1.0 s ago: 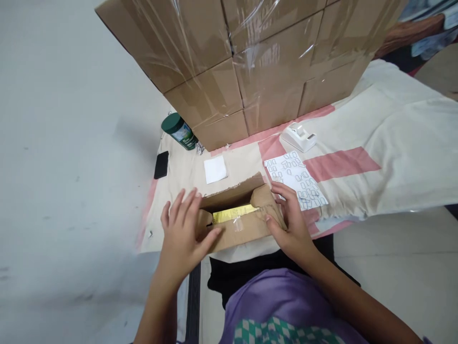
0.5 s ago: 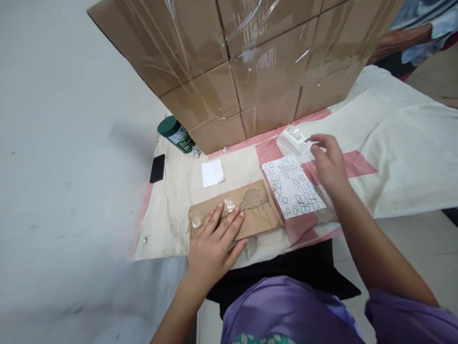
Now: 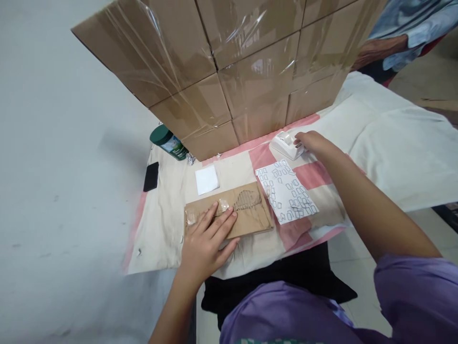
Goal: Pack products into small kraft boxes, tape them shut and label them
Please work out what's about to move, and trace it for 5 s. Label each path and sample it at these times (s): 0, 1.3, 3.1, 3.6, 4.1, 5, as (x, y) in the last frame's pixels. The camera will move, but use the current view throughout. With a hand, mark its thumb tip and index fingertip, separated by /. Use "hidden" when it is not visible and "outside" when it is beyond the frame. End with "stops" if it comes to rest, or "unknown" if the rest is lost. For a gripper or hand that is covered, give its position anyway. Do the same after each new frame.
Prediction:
kraft box with torn top: (228, 216) (228, 217) (228, 212) (225, 213) (209, 227) (223, 211)
strip of clear tape: hidden hidden hidden hidden (161, 264) (217, 208)
left hand: (235, 235)/(237, 214) (234, 235)/(236, 215) (237, 232)/(236, 210) (236, 233)/(235, 212) (149, 268)/(175, 234) (220, 223)/(220, 223)
right hand: (294, 139)/(294, 144) (293, 146)/(308, 148) (299, 147)/(308, 153) (294, 149)/(306, 156) (181, 264)/(182, 274) (234, 208)/(227, 192)

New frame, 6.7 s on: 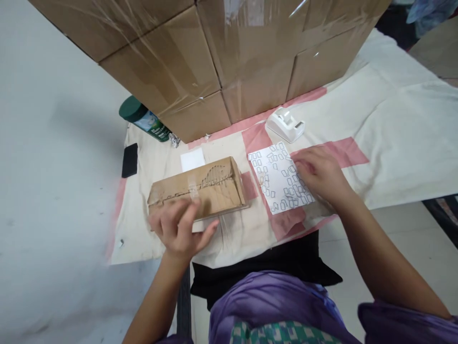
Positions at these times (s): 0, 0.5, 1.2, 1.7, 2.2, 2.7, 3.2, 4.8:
small white label sticker: hidden hidden hidden hidden (272, 168) (236, 189) (235, 190) hidden
left hand: (219, 216)/(203, 198) (288, 224)/(294, 208) (288, 226)/(291, 203) (289, 223)/(291, 203) (190, 223)/(180, 192) (187, 206)/(185, 177) (191, 212)/(187, 177) (183, 219)/(187, 202)
right hand: (298, 164)/(289, 161) (276, 167)/(276, 169) (280, 167)/(278, 169) (285, 161)/(286, 160) (275, 172)/(280, 168) (242, 195)/(241, 194) (238, 200)/(235, 195) unknown

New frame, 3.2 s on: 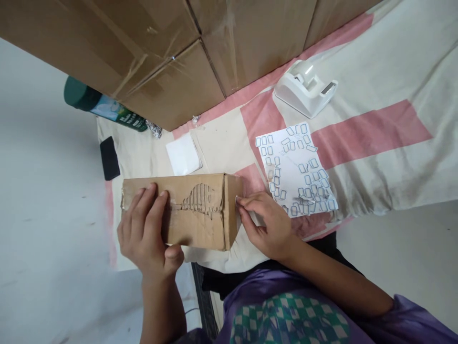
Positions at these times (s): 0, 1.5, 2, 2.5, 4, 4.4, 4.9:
plain kraft box: hidden (69, 94) (69, 94) (69, 94) (184, 250) (234, 284) (192, 304)
green canister: (104, 105) (104, 105) (104, 105) (84, 143) hidden hidden (217, 280)
left hand: (179, 250)/(168, 193) (179, 234)/(180, 213) (188, 218)/(185, 200) (110, 153)/(69, 155) unknown

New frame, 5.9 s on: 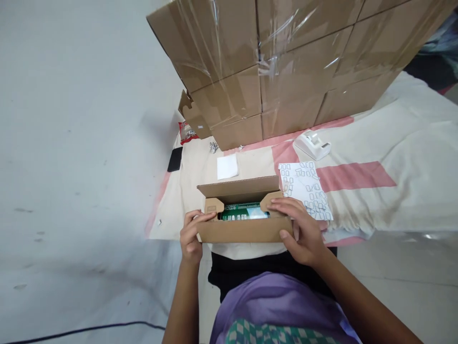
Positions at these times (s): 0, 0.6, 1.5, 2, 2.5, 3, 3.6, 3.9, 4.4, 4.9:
plain kraft box: (243, 212) (251, 209) (251, 209) (251, 209) (251, 210) (251, 209) (251, 208) (252, 203) stops
left hand: (194, 240)/(215, 221) (229, 218)/(233, 207) (253, 231)/(252, 205) (254, 232)/(250, 206) (253, 231)/(251, 206) (255, 229)/(251, 205) (255, 226)/(251, 204) (255, 222)/(252, 199) stops
right hand: (278, 230)/(275, 206) (286, 211)/(271, 205) (315, 139)/(324, 144) unknown

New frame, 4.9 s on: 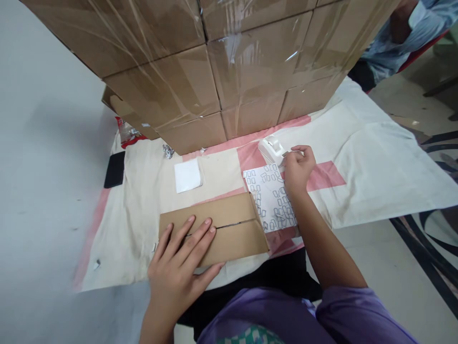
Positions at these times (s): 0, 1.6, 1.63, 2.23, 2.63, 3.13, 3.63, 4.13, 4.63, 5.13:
plain kraft box: (213, 232) (202, 235) (199, 238) (199, 240) (204, 232) (207, 230) stops
strip of clear tape: hidden hidden hidden hidden hidden (203, 217) hidden hidden hidden (201, 237)
left hand: (217, 253)/(214, 229) (198, 269)/(189, 245) (191, 274)/(180, 249) (103, 312)/(102, 314) (201, 249)/(197, 240) (204, 241)/(201, 218) (205, 239)/(201, 236) (201, 260)/(191, 250) (206, 238)/(201, 236) (205, 230)/(204, 218)
right hand: (290, 158)/(294, 152) (230, 252)/(237, 249) (218, 277)/(222, 277) (217, 238)/(217, 215) (217, 226)/(211, 202) (216, 226)/(210, 202) (217, 226)/(211, 204) stops

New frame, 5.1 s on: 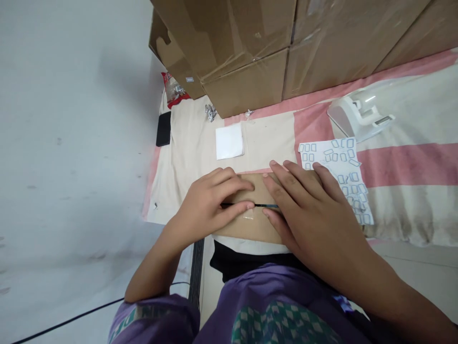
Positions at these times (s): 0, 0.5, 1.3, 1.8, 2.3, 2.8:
plain kraft box: (260, 206) (262, 206) (265, 207) (253, 204) (252, 196) (254, 195)
left hand: (255, 206)/(253, 191) (255, 215)/(252, 189) (256, 236)/(249, 203) (246, 241)/(234, 182) (247, 231)/(232, 177) (246, 230)/(232, 176)
right hand: (268, 206)/(261, 179) (269, 204)/(260, 180) (336, 155)/(325, 154) (315, 163)/(312, 157) (324, 162)/(312, 162) (328, 173)/(317, 175)

